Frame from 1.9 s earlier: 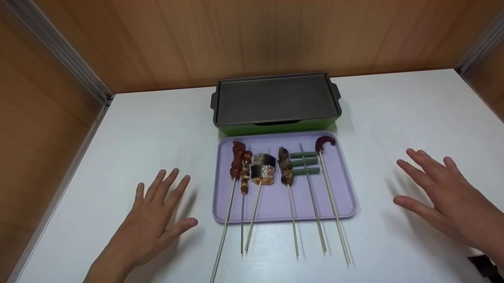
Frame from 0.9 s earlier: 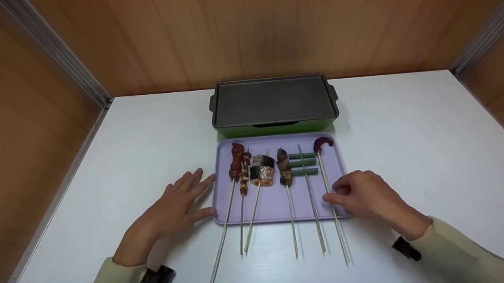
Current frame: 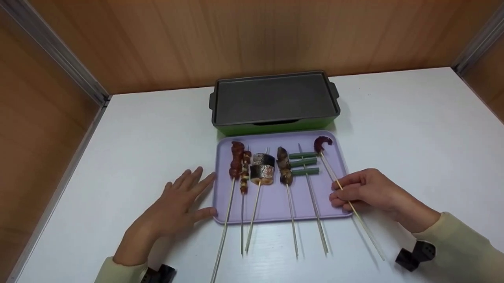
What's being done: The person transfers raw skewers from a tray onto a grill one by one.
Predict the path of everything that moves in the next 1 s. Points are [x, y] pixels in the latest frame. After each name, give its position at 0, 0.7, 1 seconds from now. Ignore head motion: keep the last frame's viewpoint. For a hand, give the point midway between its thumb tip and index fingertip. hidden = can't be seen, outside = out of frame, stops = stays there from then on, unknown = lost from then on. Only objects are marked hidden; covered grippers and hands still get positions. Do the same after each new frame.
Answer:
dark red octopus tentacle skewer: [319, 147] [323, 117] [319, 98]
right hand: [331, 193] [332, 169] [325, 142]

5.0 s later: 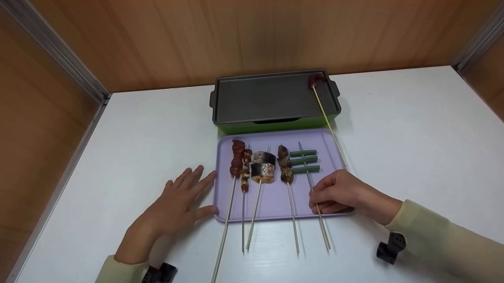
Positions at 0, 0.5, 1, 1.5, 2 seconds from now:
green vegetable skewer: [305, 164] [307, 161] [303, 157] [300, 118] [301, 95]
right hand: [306, 199] [312, 196] [312, 196] [307, 155] [303, 122]

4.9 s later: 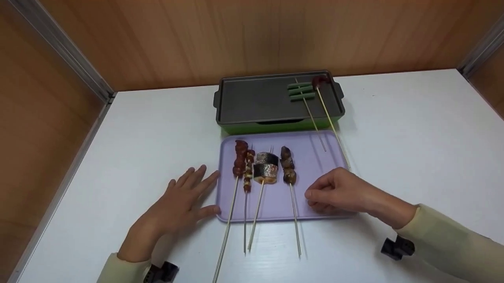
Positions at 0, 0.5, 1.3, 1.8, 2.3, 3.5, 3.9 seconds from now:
brown meat chunk skewer: [288, 167] [288, 167] [288, 165] [289, 162] [289, 163] [280, 116] [282, 95]
right hand: [303, 197] [292, 196] [291, 207] [300, 199] [303, 204] [290, 160] [284, 131]

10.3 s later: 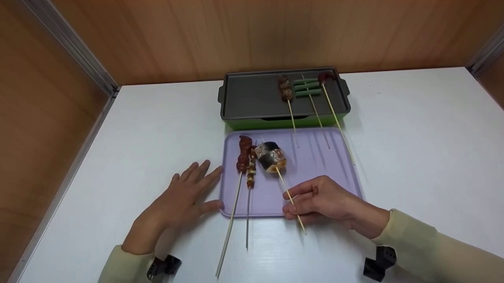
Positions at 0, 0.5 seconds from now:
silver-skinned fish skewer: [271, 158] [266, 136]
right hand: [282, 205] [277, 184]

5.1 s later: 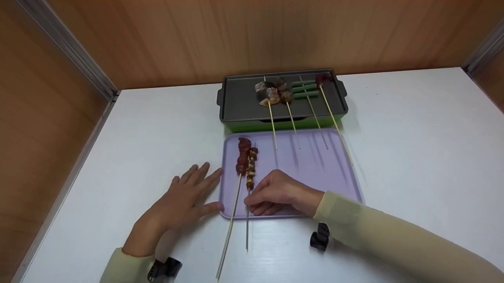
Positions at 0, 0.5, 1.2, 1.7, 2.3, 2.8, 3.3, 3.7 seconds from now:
thin red and yellow meat skewer: [251, 171] [252, 170] [260, 167] [255, 163] [249, 125] [247, 106] [251, 103] [251, 101]
right hand: [242, 204] [243, 206] [260, 202] [260, 200] [251, 163] [245, 136] [246, 127] [246, 126]

